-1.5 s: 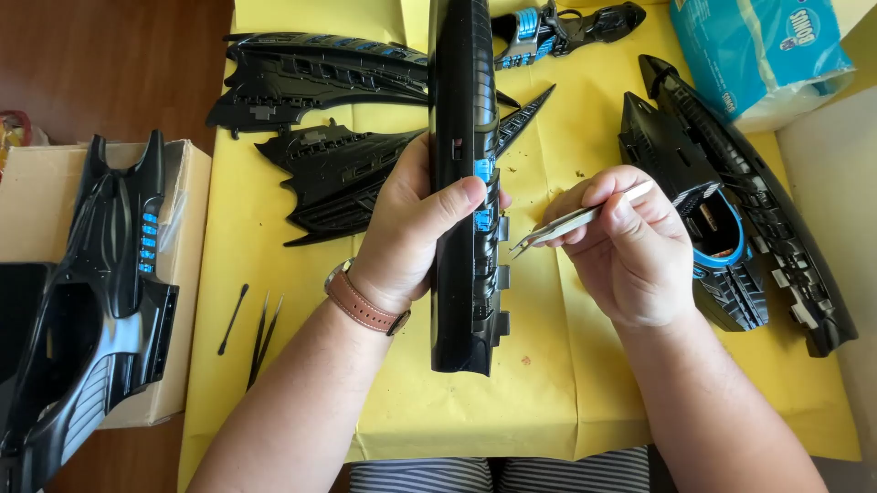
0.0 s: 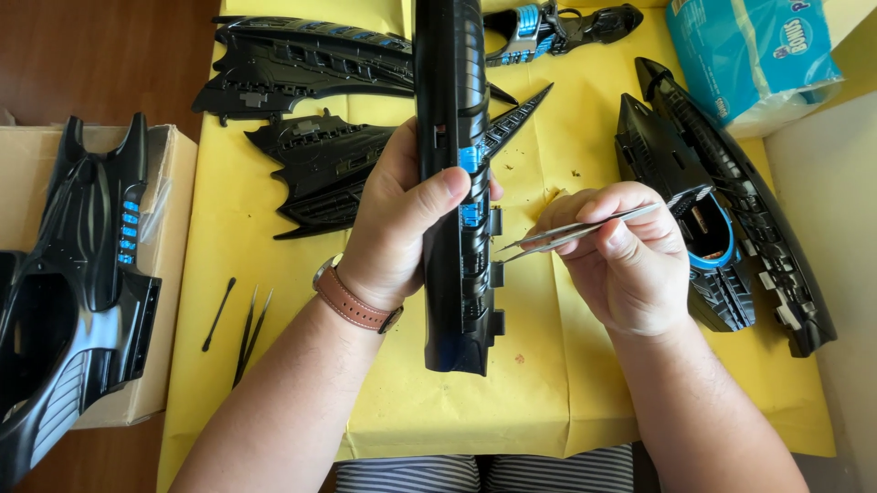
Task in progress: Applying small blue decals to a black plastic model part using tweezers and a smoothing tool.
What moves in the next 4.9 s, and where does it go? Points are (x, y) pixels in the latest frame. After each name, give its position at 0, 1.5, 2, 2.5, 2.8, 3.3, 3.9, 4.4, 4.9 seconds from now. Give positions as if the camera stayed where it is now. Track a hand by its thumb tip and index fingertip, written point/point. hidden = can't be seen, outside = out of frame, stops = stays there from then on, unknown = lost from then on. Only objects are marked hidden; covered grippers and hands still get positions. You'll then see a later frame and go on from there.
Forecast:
long black ribbed model part with blue patches: (452, 120) (479, 135) (469, 130) (470, 132) (476, 136) (484, 142) stops
left hand: (464, 176)/(464, 140) (491, 193)/(481, 160) (481, 185)/(473, 154) (482, 186)/(476, 155) (486, 190)/(481, 159) (494, 197)/(491, 155) (495, 198)/(491, 160) (484, 194)/(496, 164) (485, 193)/(501, 159)
right hand: (610, 231)/(588, 221) (596, 224)/(572, 220) (603, 221)/(581, 212) (602, 229)/(579, 222) (597, 223)/(571, 221) (591, 220)/(568, 221) (602, 223)/(577, 228) (608, 242)/(583, 228) (597, 253)/(573, 237)

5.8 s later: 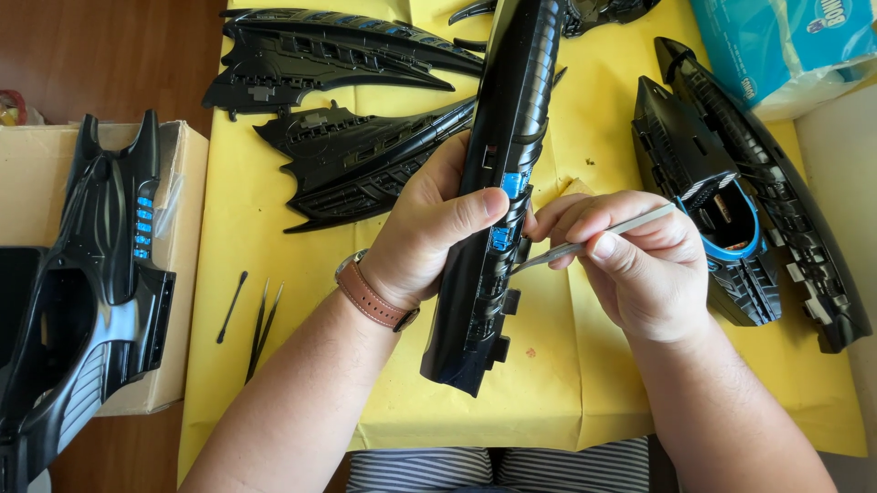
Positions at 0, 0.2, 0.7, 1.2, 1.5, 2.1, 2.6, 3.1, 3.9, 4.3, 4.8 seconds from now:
long black ribbed model part with blue patches: (508, 137) (509, 137) (507, 136) (511, 142) (513, 144) (511, 141) (511, 141) (513, 141) (457, 101) (400, 86) (397, 79)
silver curved tweezers: (591, 240) (586, 240) (590, 236) (579, 244) (576, 241) (582, 237) (578, 236) (579, 235) (635, 229) (648, 196) (625, 205)
left hand: (506, 195)/(515, 158) (506, 199)/(515, 161) (504, 194)/(512, 162) (510, 202)/(515, 167) (512, 207)/(516, 173) (508, 203)/(512, 174) (508, 203)/(515, 171) (510, 203)/(516, 172) (503, 183)/(466, 117) (460, 192)/(424, 96) (467, 205)/(439, 112)
right hand: (601, 246)/(573, 240) (591, 246)/(568, 236) (594, 243)/(566, 244) (583, 244)/(557, 246) (582, 238)/(555, 240) (593, 235)/(566, 230) (590, 232)/(564, 243) (594, 228)/(569, 233) (701, 164)/(623, 202) (656, 207)/(650, 191) (641, 204)/(605, 197)

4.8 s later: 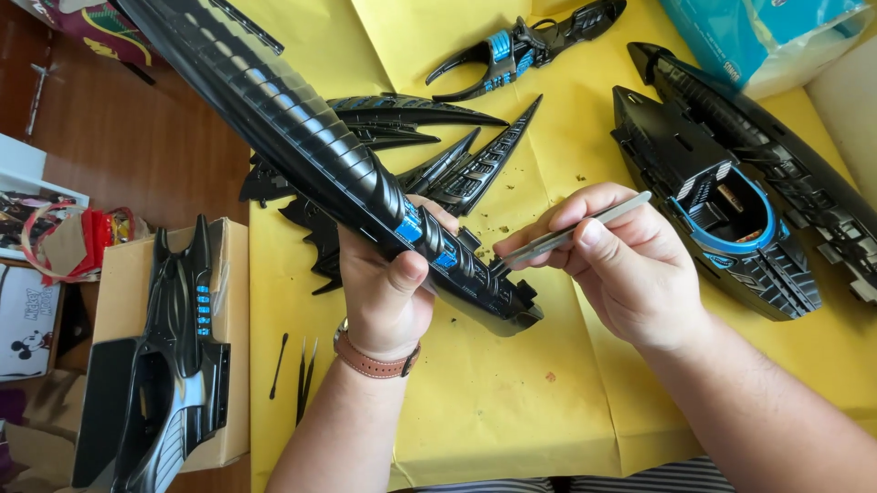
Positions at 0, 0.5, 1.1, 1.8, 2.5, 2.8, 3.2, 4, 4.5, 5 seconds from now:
long black ribbed model part with blue patches: (343, 171) (358, 179) (385, 184) (375, 181) (378, 182) (377, 178) (378, 179) (377, 168) (386, 167) (386, 169)
silver curved tweezers: (571, 231) (564, 235) (551, 235) (558, 230) stops
left hand: (417, 261)/(392, 184) (423, 265)/(394, 182) (451, 278)/(412, 185) (437, 258)/(406, 186) (439, 258)/(406, 181) (435, 251)/(404, 177) (437, 251)/(406, 178) (422, 240)/(411, 181) (425, 241)/(420, 186) (424, 243)/(421, 185)
right hand: (583, 229)/(554, 226) (570, 231)/(541, 232) (553, 225)/(541, 238) (567, 220)/(544, 222) (563, 217)/(542, 227) (570, 218)/(546, 216) (570, 220)/(545, 215) (573, 221)/(541, 217) stops

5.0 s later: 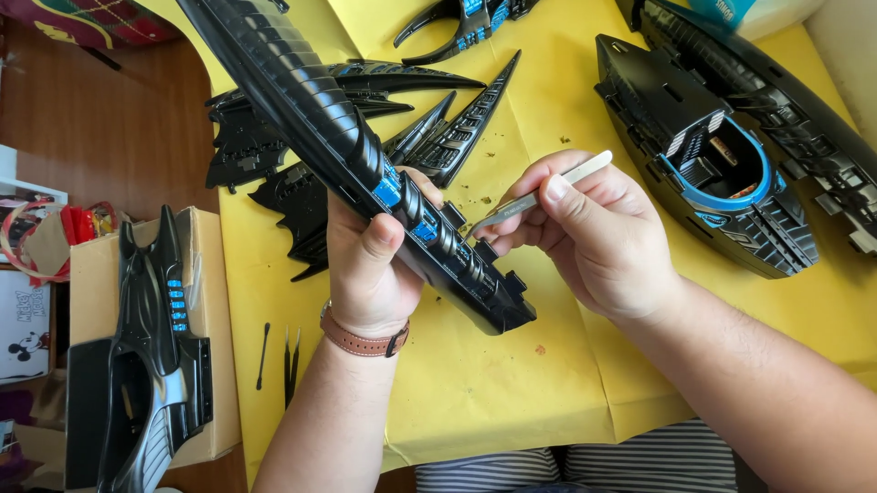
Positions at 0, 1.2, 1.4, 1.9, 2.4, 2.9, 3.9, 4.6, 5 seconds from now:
long black ribbed model part with blue patches: (340, 142) (356, 147) (365, 155) (378, 162) (386, 162) (343, 147) (319, 156) (282, 162) (286, 164)
silver curved tweezers: (537, 196) (562, 216) (524, 243) (517, 253) (517, 255) (539, 209) (565, 192) (527, 208) (520, 210)
left hand: (388, 223)/(384, 159) (419, 217)/(372, 144) (437, 218)/(384, 163) (457, 226)/(399, 170) (460, 232)/(405, 175) (403, 222)/(361, 144) (374, 237)/(364, 159) (356, 240)/(336, 166) (363, 242)/(338, 167)
right hand: (547, 185)/(521, 192) (523, 214)/(509, 218) (494, 242)/(489, 237) (490, 246)/(490, 244) (513, 260)/(509, 260) (503, 218)/(528, 231) (618, 153)/(566, 175) (546, 210)/(523, 198) (541, 206)/(519, 195)

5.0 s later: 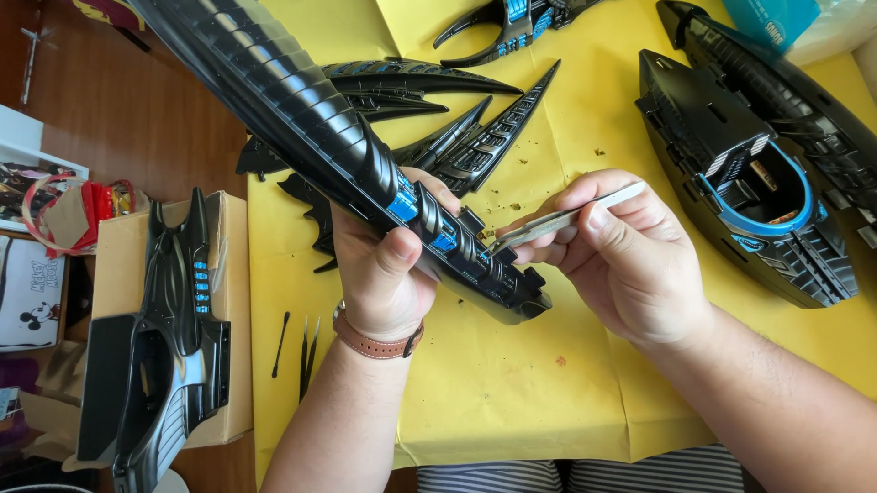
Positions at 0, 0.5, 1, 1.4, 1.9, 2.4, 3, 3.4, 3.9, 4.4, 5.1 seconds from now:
long black ribbed model part with blue patches: (343, 155) (343, 156) (359, 164) (353, 158) (348, 139) (354, 143) (417, 147) (426, 152) (427, 153) (403, 157) (405, 162)
silver curved tweezers: (566, 218) (567, 216) (558, 217) (578, 206) (600, 165) (620, 198) (577, 239) (575, 243) (577, 245) (567, 224) (570, 224)
left hand: (412, 238)/(389, 162) (412, 240)/(383, 159) (432, 254)/(398, 165) (418, 244)/(396, 156) (376, 221)/(396, 146) (383, 229)/(405, 157) (437, 206)/(444, 166) (442, 206)/(453, 174) (441, 206)/(456, 174) (432, 218)/(428, 169) (435, 226)/(424, 157)
right hand: (589, 216)/(565, 203) (591, 214)/(564, 202) (575, 206)/(555, 217) (606, 191)/(578, 191) (591, 181)/(578, 214) (646, 164)/(591, 194) (573, 258)/(550, 241) (562, 258)/(540, 246) (564, 263)/(539, 244) (575, 226)/(551, 219) (575, 226)/(551, 220)

